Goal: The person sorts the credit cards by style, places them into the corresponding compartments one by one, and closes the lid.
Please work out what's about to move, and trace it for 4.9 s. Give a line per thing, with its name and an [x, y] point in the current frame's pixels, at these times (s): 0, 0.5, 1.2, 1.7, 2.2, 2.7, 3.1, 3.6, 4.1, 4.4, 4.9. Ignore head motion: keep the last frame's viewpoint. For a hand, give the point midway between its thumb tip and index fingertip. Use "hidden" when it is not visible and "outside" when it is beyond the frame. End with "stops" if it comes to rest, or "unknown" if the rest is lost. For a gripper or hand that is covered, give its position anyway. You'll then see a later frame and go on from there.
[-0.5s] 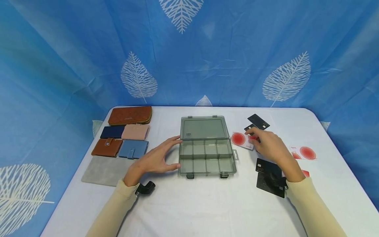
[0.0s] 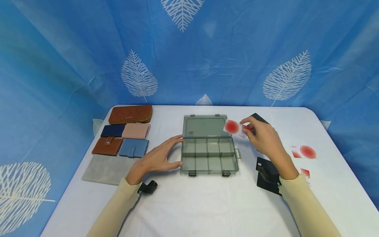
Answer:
red and white card: [236, 128] [215, 135] [199, 147] [195, 147] stops
right hand: [244, 127] [222, 132] [206, 144] [203, 145] [202, 148] [202, 149] [207, 146] [234, 130] [252, 127] [258, 128] [261, 132]

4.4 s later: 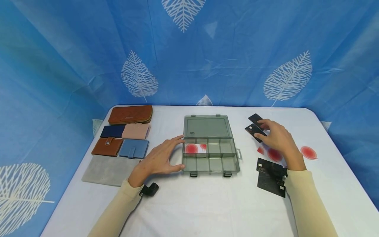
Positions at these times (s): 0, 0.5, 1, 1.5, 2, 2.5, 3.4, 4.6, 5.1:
black credit card: [256, 132] [257, 132] [257, 132] [256, 130] [246, 127] [233, 132] [209, 147] [198, 164] [197, 162]
right hand: [259, 129] [262, 133] [263, 134] [263, 127] [254, 124] [240, 128] [214, 144] [202, 162] [202, 162]

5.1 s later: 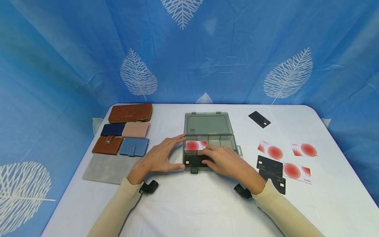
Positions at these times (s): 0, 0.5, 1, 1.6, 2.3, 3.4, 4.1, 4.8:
black credit card: [259, 119] [259, 119] [259, 119] [259, 119] [259, 119] [260, 119] [261, 120] [250, 121]
right hand: [202, 160] [203, 162] [202, 163] [223, 140] [248, 129] [267, 121] [268, 122] [258, 120]

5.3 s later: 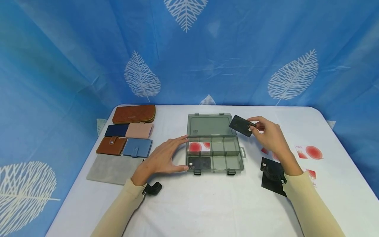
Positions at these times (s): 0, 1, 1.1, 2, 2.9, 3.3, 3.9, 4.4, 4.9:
black credit card: [242, 126] [205, 155] [203, 158] [199, 162] stops
right hand: [251, 124] [211, 151] [209, 154] [205, 161] [208, 163] [220, 157] [260, 160] [280, 171] [279, 173]

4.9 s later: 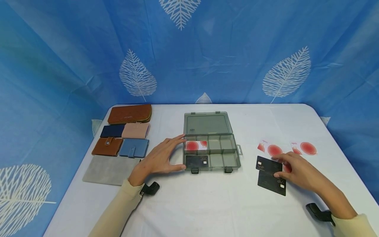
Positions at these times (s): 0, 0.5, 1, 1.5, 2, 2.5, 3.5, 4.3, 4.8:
black credit card: [269, 166] [269, 166] [255, 147] [222, 145] [206, 155] [200, 159] [195, 161] stops
right hand: [275, 169] [276, 165] [266, 146] [231, 143] [213, 152] [207, 158] [205, 161] [224, 157] [256, 166]

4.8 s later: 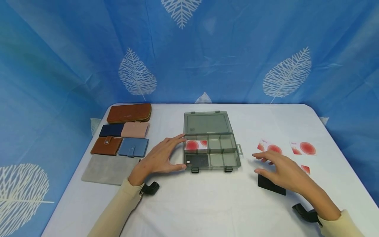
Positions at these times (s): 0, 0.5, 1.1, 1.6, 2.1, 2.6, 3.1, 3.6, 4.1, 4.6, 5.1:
black credit card: [271, 184] [271, 184] [274, 183] [262, 167] [248, 146] [222, 146] [203, 161] [198, 162] stops
right hand: [256, 166] [277, 183] [279, 186] [269, 166] [257, 144] [232, 144] [211, 157] [208, 160] [207, 161] [209, 162] [229, 151]

